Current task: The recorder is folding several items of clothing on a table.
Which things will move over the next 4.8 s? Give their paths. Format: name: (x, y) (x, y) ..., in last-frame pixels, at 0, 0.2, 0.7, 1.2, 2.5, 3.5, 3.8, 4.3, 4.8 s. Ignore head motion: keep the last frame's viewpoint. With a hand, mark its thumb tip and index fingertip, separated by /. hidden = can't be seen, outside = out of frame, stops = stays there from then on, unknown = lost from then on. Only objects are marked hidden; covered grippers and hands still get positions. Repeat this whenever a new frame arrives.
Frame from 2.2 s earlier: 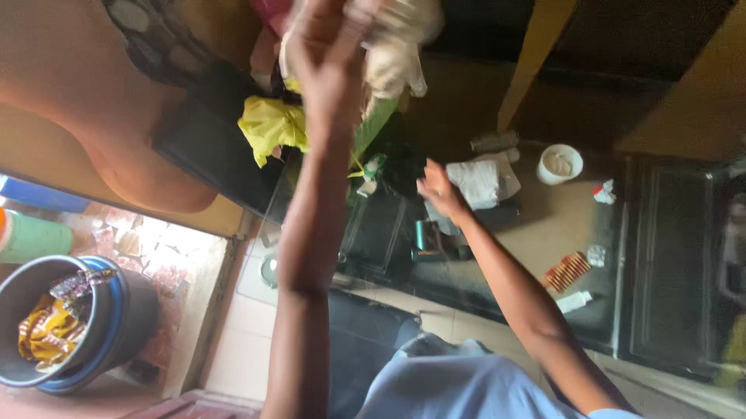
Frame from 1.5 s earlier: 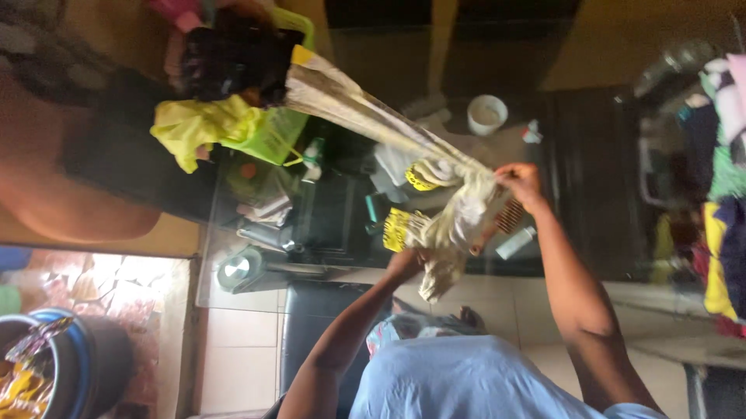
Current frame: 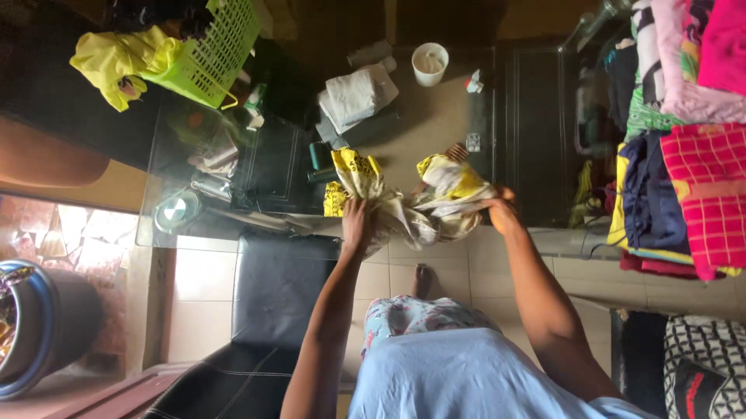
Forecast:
yellow patterned skirt: (420, 209) (422, 210) (411, 218) (429, 232) (410, 246) (425, 243) (411, 246) (420, 253) (430, 253)
left hand: (380, 213)/(375, 199) (365, 241)/(357, 236) (386, 220)/(382, 211) (422, 202)/(423, 224) (400, 238)/(396, 213) (409, 238)/(414, 215) (382, 216)/(385, 200) (400, 218)/(395, 206) (405, 217)/(414, 209)
right hand: (484, 199)/(483, 182) (509, 200)/(520, 194) (454, 216)/(453, 197) (458, 252)/(452, 244) (443, 231)/(441, 224) (455, 229)/(455, 207) (427, 240)/(427, 213) (433, 240)/(435, 215) (432, 242)/(433, 206)

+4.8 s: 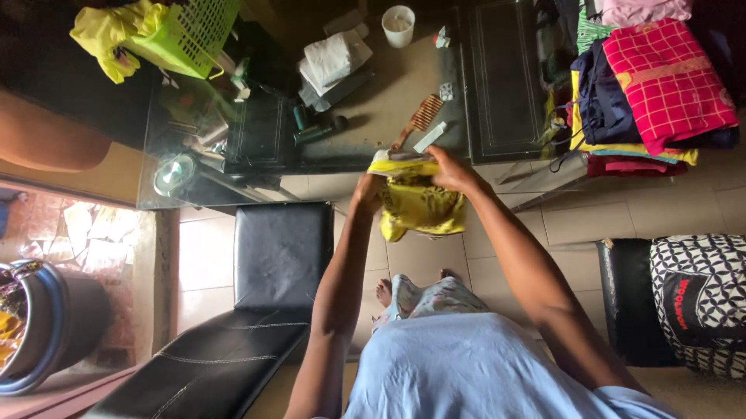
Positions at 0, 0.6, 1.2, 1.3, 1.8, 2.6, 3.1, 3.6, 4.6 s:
yellow patterned skirt: (417, 196) (420, 192) (389, 168) (397, 158) (397, 182) (422, 169) (428, 213) (392, 194) (406, 201)
left hand: (390, 163)/(399, 157) (394, 168)/(408, 162) (380, 151)/(384, 156) (366, 154)/(364, 161) (383, 187)/(383, 184) (383, 201)/(384, 199) (423, 201)/(421, 158) (382, 182)/(389, 168) (391, 186)/(393, 178)
right hand: (418, 184)/(416, 151) (429, 166)/(422, 147) (411, 166)/(419, 159) (457, 117)/(445, 114) (429, 191)/(430, 139) (483, 116)/(454, 110) (420, 187)/(419, 159) (414, 197)/(407, 168) (428, 175)/(424, 163)

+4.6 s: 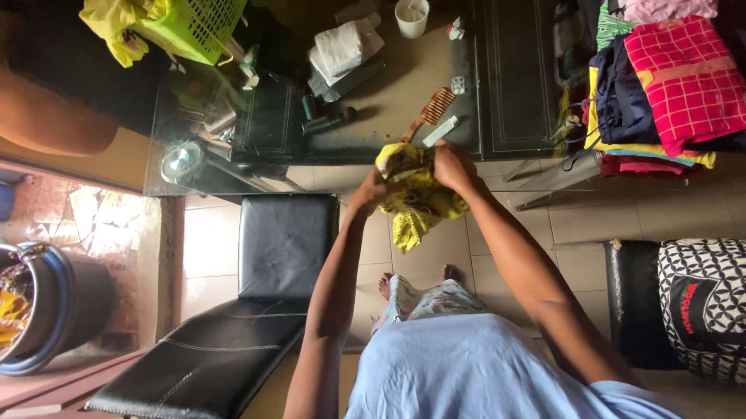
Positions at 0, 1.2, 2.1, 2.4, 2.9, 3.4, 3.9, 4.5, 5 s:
yellow patterned skirt: (413, 192) (405, 190) (399, 189) (413, 189) (404, 193) (405, 186) (402, 191) (380, 205) (381, 200)
left hand: (398, 175)/(400, 168) (394, 173)/(387, 167) (388, 181)/(374, 172) (395, 182)/(401, 166) (365, 168)/(388, 158) (343, 150)/(347, 172) (399, 166)/(393, 157) (358, 163)/(349, 143) (345, 163)/(337, 159)
right hand: (435, 167)/(432, 155) (416, 165)/(411, 150) (409, 181)/(407, 160) (430, 156)/(424, 153) (418, 170)/(410, 154) (497, 134)/(497, 133) (420, 178)/(409, 168) (390, 183)/(411, 179) (410, 203)/(406, 192)

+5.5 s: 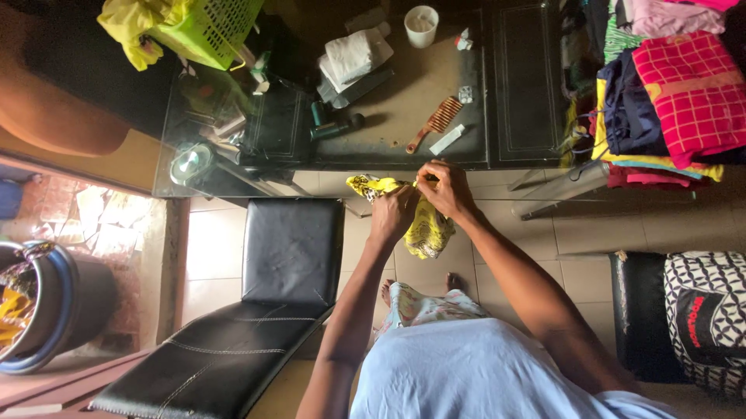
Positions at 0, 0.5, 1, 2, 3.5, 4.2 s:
yellow patterned skirt: (422, 219) (436, 203) (419, 197) (407, 188) (444, 119) (435, 115)
left hand: (418, 193)/(414, 193) (421, 196)/(411, 183) (399, 165)/(393, 152) (330, 161)/(319, 151) (379, 12)/(376, 9) (402, 35)/(384, 12)
right hand: (417, 178)/(422, 178) (455, 132)/(457, 135) (425, 163)/(435, 149) (490, 140)/(486, 129) outside (463, 18)/outside

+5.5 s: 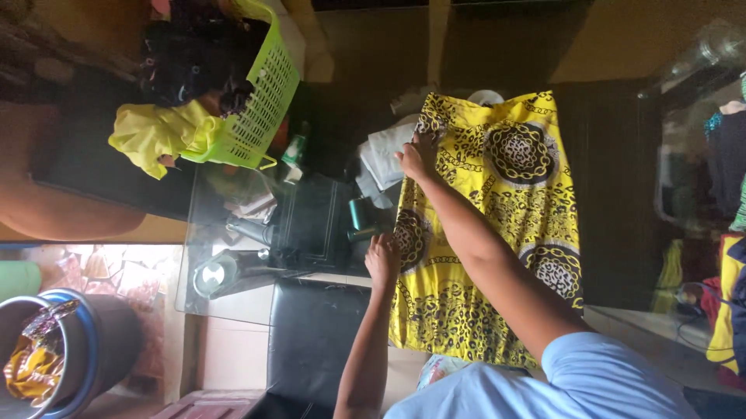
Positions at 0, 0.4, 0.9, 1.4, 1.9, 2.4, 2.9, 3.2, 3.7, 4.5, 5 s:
yellow patterned skirt: (487, 221) (494, 228) (497, 237) (509, 244) (518, 275) (520, 255) (514, 235) (516, 241) (542, 251) (520, 143) (493, 220)
left hand: (393, 240)/(388, 236) (441, 233)/(437, 231) (517, 258)/(517, 246) (454, 335)/(442, 321) (537, 395)/(538, 392) (559, 398)/(557, 385) (479, 284)/(450, 271) (486, 281)/(480, 281) (460, 129)/(448, 137) (455, 210)/(441, 202) (437, 318)/(428, 306)
right hand: (393, 154)/(407, 151) (431, 124)/(437, 109) (514, 178)/(528, 157) (519, 286)/(528, 265) (531, 280)/(542, 294) (551, 300)/(556, 295) (547, 278)/(563, 273) (547, 278)/(545, 271) (643, 134)/(655, 117) (578, 218)/(589, 200) (529, 320)/(536, 312)

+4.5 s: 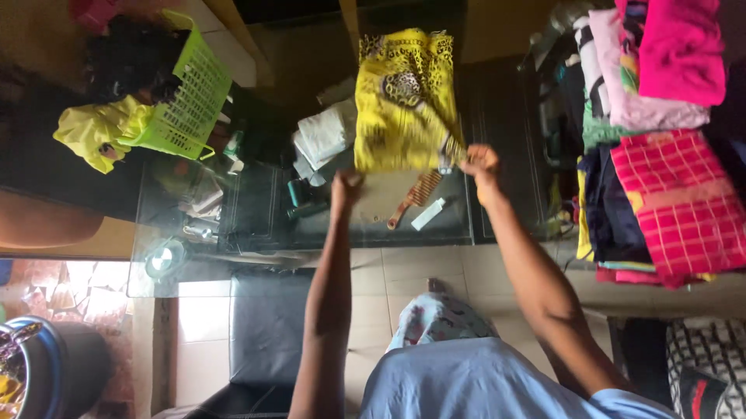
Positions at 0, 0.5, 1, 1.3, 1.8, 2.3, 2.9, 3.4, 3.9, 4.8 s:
yellow patterned skirt: (406, 105) (404, 178) (404, 205) (413, 208) (415, 189) (419, 172) (413, 187) (419, 215) (413, 215) (407, 229)
left hand: (365, 170)/(354, 165) (364, 270)/(357, 261) (352, 215)/(347, 211) (372, 178)/(352, 165) (381, 143)/(380, 135) (379, 190)/(377, 183) (373, 260)/(375, 256) (377, 247)/(376, 245) (360, 256)/(375, 244) (370, 227)/(348, 221)
right hand: (461, 162)/(469, 147) (448, 264)/(454, 258) (427, 195)/(432, 196) (406, 169)/(423, 159) (426, 125)/(441, 116) (434, 186)/(438, 180) (455, 260)/(448, 252) (473, 251)/(464, 248) (455, 268)/(442, 253) (451, 215)/(471, 209)

